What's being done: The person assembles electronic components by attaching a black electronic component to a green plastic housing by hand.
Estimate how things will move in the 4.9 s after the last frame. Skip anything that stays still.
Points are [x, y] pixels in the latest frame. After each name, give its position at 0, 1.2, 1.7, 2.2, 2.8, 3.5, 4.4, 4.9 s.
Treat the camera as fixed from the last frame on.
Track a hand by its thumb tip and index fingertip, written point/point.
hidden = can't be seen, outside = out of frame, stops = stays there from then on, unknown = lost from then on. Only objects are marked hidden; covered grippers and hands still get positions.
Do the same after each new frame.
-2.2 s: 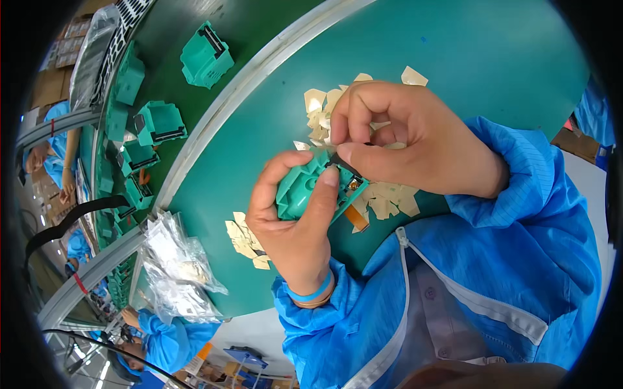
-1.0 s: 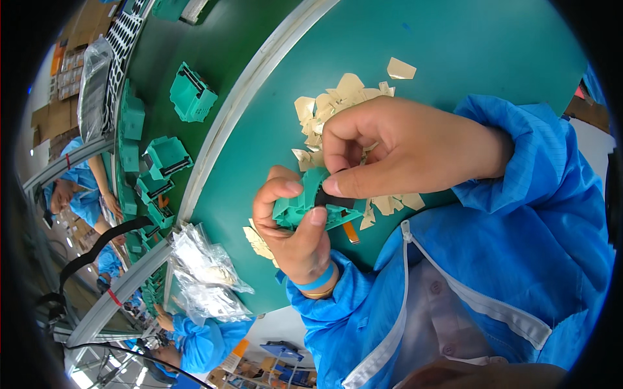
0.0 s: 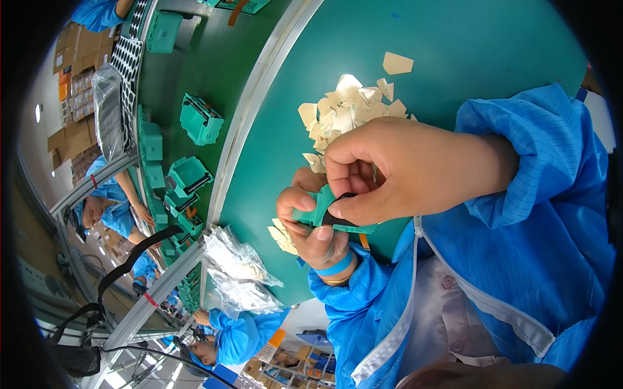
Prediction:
green plastic housing: [323, 209] [323, 211] [322, 212] [288, 296] [130, 158] hidden hidden hidden
black flexible adhesive component: [337, 214] [333, 215] [333, 215] [280, 295] hidden hidden hidden hidden
black flexible adhesive component: hidden hidden hidden hidden hidden [255, 286] [266, 332] [266, 253]
beige backing paper: hidden hidden hidden hidden hidden [255, 286] [266, 332] [266, 253]
left hand: [322, 232]/[307, 200] [318, 231]/[304, 201] [318, 232]/[301, 202] [260, 312]/[250, 272] [230, 319]/[211, 308] [263, 287]/[247, 281] [265, 338]/[246, 326] [277, 251]/[260, 248]
right hand: [341, 217]/[356, 203] [341, 212]/[354, 202] [341, 213]/[353, 197] [280, 308]/[301, 293] [179, 167]/[158, 163] [148, 262]/[142, 239] [278, 335]/[258, 324] [277, 249]/[258, 249]

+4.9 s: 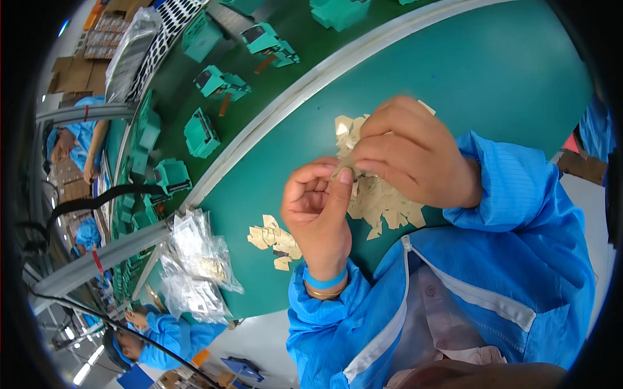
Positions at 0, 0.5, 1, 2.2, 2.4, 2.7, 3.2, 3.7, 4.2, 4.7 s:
green plastic housing: hidden hidden hidden hidden hidden outside outside outside [382, 106] [381, 173]
black flexible adhesive component: [346, 169] [363, 156] [368, 140] [351, 147] [356, 150] [357, 153] [347, 160] outside outside [402, 88]
beige backing paper: [346, 169] [363, 156] [375, 148] hidden hidden [377, 118] hidden hidden hidden hidden
left hand: [348, 177]/[333, 168] [368, 163]/[332, 136] [367, 150]/[340, 125] [352, 157]/[343, 148] [358, 158]/[349, 150] [349, 166]/[336, 153] [340, 171]/[329, 141] [303, 192]/[314, 135] [371, 180]/[314, 134] [397, 171]/[368, 132]
right hand: [367, 163]/[361, 148] [385, 160]/[378, 145] [407, 125]/[407, 118] [372, 152]/[368, 141] [373, 151]/[371, 141] [387, 127]/[394, 119] [377, 169]/[369, 167] outside [402, 65]/outside [417, 116]/[403, 71]

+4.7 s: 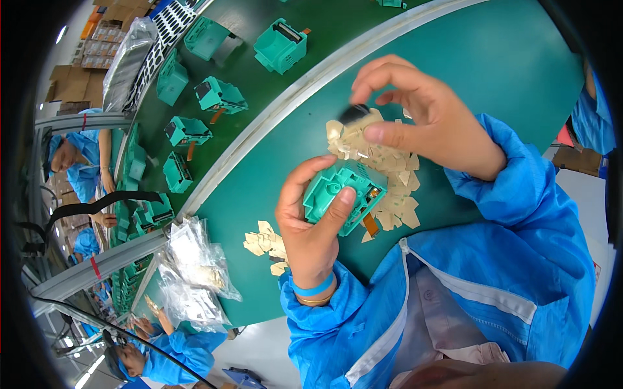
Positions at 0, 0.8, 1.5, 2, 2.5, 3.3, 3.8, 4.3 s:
green plastic housing: [343, 194] [340, 182] [343, 181] [344, 179] [344, 181] [353, 178] [368, 175] [370, 175]
black flexible adhesive component: [353, 114] [361, 160] [362, 161] [361, 159] [370, 159] [386, 160] [403, 164] hidden
left hand: [354, 194]/[327, 157] [359, 175]/[334, 150] [358, 169]/[339, 149] [358, 166]/[339, 147] [354, 168]/[339, 150] [356, 192]/[342, 167] [384, 192]/[365, 169] [387, 191]/[370, 168]
right hand: [369, 141]/[356, 96] [364, 153]/[371, 148] stops

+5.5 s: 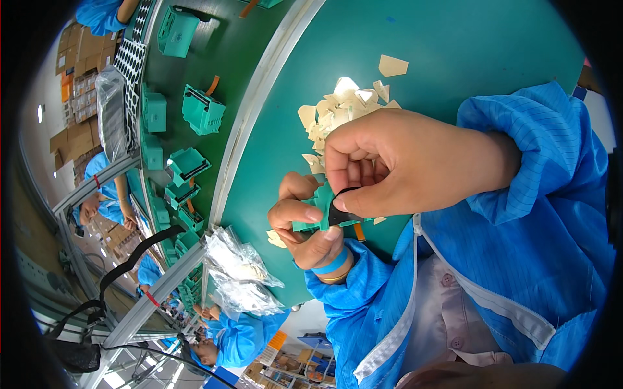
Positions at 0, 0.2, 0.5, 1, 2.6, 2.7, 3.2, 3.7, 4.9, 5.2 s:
green plastic housing: [321, 209] [321, 209] [318, 214] [306, 280] hidden hidden hidden hidden hidden hidden
black flexible adhesive component: [340, 209] [340, 210] [334, 216] [298, 282] hidden hidden hidden hidden hidden hidden
black flexible adhesive component: hidden hidden hidden hidden hidden hidden [260, 278] [288, 210] [282, 197] [281, 206]
beige backing paper: hidden hidden hidden hidden hidden hidden [260, 278] [288, 210] [288, 200] [287, 201]
left hand: [328, 232]/[303, 217] [329, 231]/[304, 217] [321, 237]/[298, 223] [291, 298]/[270, 276] [257, 301]/[253, 305] [256, 298]/[255, 302] [256, 288]/[226, 271] [292, 216]/[273, 191] [290, 206]/[250, 188] [292, 206]/[259, 182]
right hand: [346, 210]/[351, 197] [346, 209]/[351, 197] [342, 217]/[347, 197] [290, 288]/[313, 274] [255, 281]/[252, 273] [277, 267]/[274, 264] [291, 281]/[288, 267] [288, 209]/[280, 195] [314, 164]/[310, 162] [299, 198]/[290, 186]

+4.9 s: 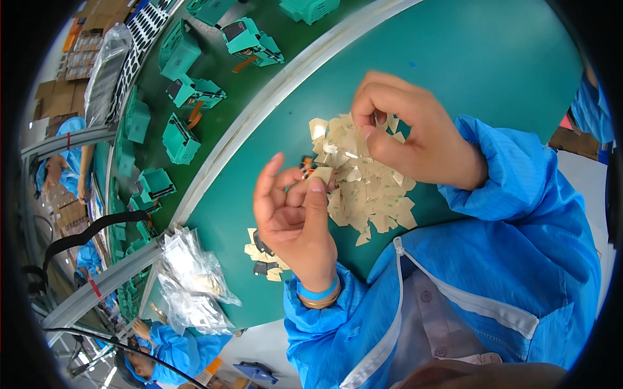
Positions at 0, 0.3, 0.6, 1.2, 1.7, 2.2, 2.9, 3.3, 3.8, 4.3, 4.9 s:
green plastic housing: outside outside outside outside outside outside outside [352, 205] [324, 206] [326, 200] [327, 200]
black flexible adhesive component: [314, 170] [313, 179] [332, 178] [324, 176] [331, 171] [316, 188] [299, 154] [286, 128] [348, 181] stops
beige backing paper: [320, 175] [324, 173] [338, 165] hidden hidden hidden hidden hidden hidden hidden hidden
left hand: [321, 182]/[278, 154] [328, 179]/[292, 149] [329, 186]/[302, 154] [326, 181]/[291, 161] [328, 187]/[286, 163] [305, 194]/[290, 157] [288, 225]/[278, 156] [356, 223]/[304, 169] [328, 193]/[314, 173] [336, 192]/[320, 170] [340, 186]/[325, 168]
right hand: [370, 136]/[371, 132] [343, 170]/[336, 155] [347, 158]/[332, 151] [342, 175]/[336, 164] [353, 155]/[354, 147] [344, 188]/[332, 184] outside [345, 197]/[304, 113] [359, 176]/[368, 168] [352, 177]/[355, 173] [353, 175]/[356, 171]

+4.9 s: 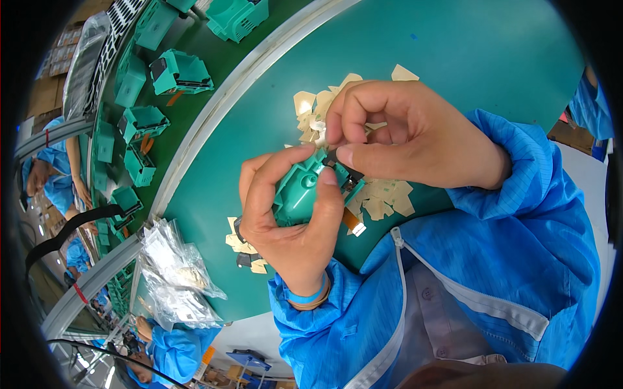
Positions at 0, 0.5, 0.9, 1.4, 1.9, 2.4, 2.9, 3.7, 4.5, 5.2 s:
green plastic housing: [312, 190] [315, 187] [324, 184] [343, 175] [410, 145] [427, 135] [427, 135] [437, 133] [428, 133] [419, 127]
black flexible adhesive component: [342, 165] [345, 163] [350, 161] [363, 160] [397, 164] [408, 158] [404, 161] [404, 160] [401, 156] [397, 133]
left hand: [329, 173]/[309, 150] [328, 171]/[312, 151] [327, 175]/[314, 150] [345, 172]/[324, 147] [359, 181]/[335, 150] [367, 178]/[345, 147] [367, 178]/[348, 148] [365, 184]/[342, 155] [360, 179]/[345, 149] [368, 159]/[336, 108]
right hand: [347, 158]/[351, 154] [349, 156]/[355, 152] [353, 153]/[358, 148] [365, 159]/[383, 152] [404, 162]/[411, 153] [415, 157]/[423, 146] [414, 161]/[423, 150] [418, 153]/[416, 148] [412, 153]/[415, 149] [405, 131]/[405, 120]

